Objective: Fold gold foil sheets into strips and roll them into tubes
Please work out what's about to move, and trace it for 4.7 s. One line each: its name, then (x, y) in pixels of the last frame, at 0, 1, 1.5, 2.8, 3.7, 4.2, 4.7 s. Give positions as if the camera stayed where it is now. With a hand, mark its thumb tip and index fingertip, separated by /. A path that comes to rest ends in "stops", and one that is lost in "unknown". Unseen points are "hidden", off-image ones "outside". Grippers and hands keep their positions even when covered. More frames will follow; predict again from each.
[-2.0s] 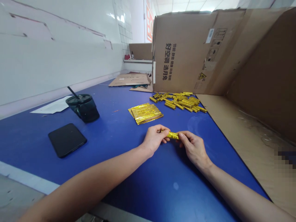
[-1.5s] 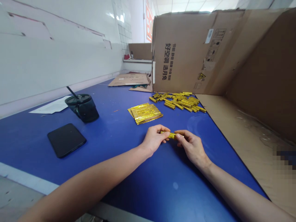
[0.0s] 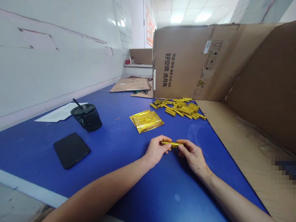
rolled gold foil tube: (172, 144) (169, 143) (170, 133) hidden hidden hidden hidden
gold foil sheet with brown paper backing: (148, 121) (148, 121) (148, 121) (167, 125) (169, 139) (170, 144) (173, 149)
left hand: (172, 145)/(172, 142) (165, 136)/(163, 136) (162, 136)/(162, 137) (171, 146)/(171, 137) (167, 143)/(171, 144) (165, 145)/(168, 146) (163, 150)/(168, 149)
right hand: (178, 145)/(176, 142) (177, 143)/(176, 146) (177, 134)/(178, 137) (173, 136)/(171, 140) (181, 150)/(179, 142) (185, 145)/(182, 147) (183, 146)/(183, 151)

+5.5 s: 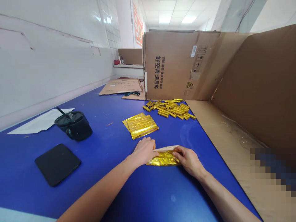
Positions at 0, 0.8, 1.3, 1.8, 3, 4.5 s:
gold foil sheet with brown paper backing: (164, 157) (167, 152) (168, 151) (169, 152) (169, 153) (167, 154)
left hand: (158, 154)/(154, 150) (161, 148)/(161, 137) (157, 143)/(161, 137) (163, 148)/(165, 141) (184, 187)/(183, 158) (180, 178)/(170, 148)
right hand: (175, 153)/(173, 155) (179, 145)/(177, 146) (179, 144)/(180, 152) (178, 146)/(180, 154) (161, 164)/(161, 146) (168, 164)/(171, 146)

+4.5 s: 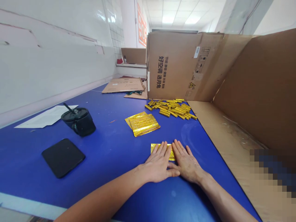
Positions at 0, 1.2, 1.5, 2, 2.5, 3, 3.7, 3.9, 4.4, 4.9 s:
gold foil sheet with brown paper backing: (168, 152) (168, 151) (165, 147) (163, 148) (164, 148) (163, 148) (163, 147) (163, 144) (161, 152) (161, 151)
left hand: (180, 174)/(171, 146) (172, 170)/(167, 144) unknown
right hand: (169, 161)/(172, 144) (172, 163)/(171, 146) (173, 159)/(170, 151) (173, 154)/(170, 155) (173, 152)/(171, 155) (173, 153)/(173, 156) (173, 151)/(172, 153) (170, 155)/(171, 159) (156, 185)/(152, 178) (156, 187)/(153, 179)

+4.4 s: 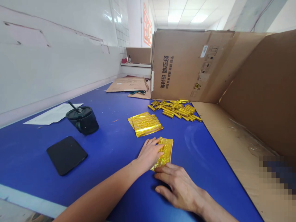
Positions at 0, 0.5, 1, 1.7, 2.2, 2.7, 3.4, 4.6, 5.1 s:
gold foil sheet with brown paper backing: (163, 154) (164, 154) (164, 176) (167, 160) (165, 155) (168, 155) (168, 155) (170, 148) (169, 148)
left hand: (161, 153)/(164, 146) (161, 148)/(159, 150) (168, 164)/(165, 167) (157, 150)/(153, 155) (154, 147)/(152, 151) (174, 178)/(171, 150) (167, 173)/(166, 145) (167, 170)/(167, 155) (158, 152)/(161, 154)
right hand: (157, 190)/(153, 181) (157, 191)/(155, 183) (174, 158)/(173, 163) (181, 150)/(179, 153) (162, 169)/(164, 150) (166, 166)/(169, 148) (181, 156)/(176, 155) (179, 162)/(175, 160) (179, 161)/(176, 154)

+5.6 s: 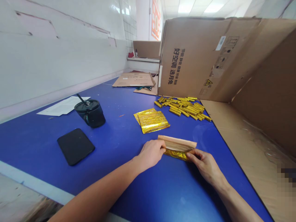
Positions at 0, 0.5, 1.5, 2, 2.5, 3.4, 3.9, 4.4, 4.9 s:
gold foil sheet with brown paper backing: (177, 148) (177, 147) (174, 148) (175, 149) (175, 149) (177, 150) (179, 151) (179, 154) (180, 157)
left hand: (163, 149)/(165, 150) (164, 149)/(162, 149) (162, 151)/(161, 147) (162, 150)/(160, 145) (183, 164)/(177, 156) (171, 156)/(173, 151) (174, 160)/(170, 140) (172, 160)/(168, 137) (176, 157)/(169, 145)
right hand: (188, 153)/(187, 159) (188, 155)/(187, 159) (187, 156)/(188, 155) (169, 177)/(165, 157) (164, 180)/(163, 164) (172, 179)/(172, 160) (168, 200)/(172, 171) (163, 215)/(167, 177) (163, 215)/(163, 177)

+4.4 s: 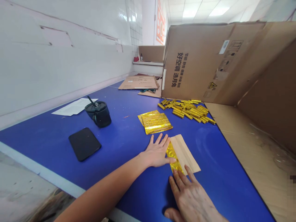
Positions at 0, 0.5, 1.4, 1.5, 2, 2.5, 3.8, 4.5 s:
gold foil sheet with brown paper backing: (181, 155) (182, 158) (182, 170) (182, 169) (178, 162) (177, 163) (179, 158) (178, 158)
left hand: (174, 160)/(171, 139) (178, 158)/(172, 146) (177, 175)/(182, 158) (176, 171)/(177, 163) (172, 162)/(171, 161) (177, 189)/(176, 160) (173, 161)/(169, 161) (171, 161)/(175, 160)
right hand: (164, 213)/(169, 178) (163, 213)/(165, 177) (176, 163)/(174, 148) (177, 162)/(175, 150) (183, 162)/(182, 160) (186, 183)/(184, 155) (189, 162)/(191, 168) (190, 163)/(188, 161)

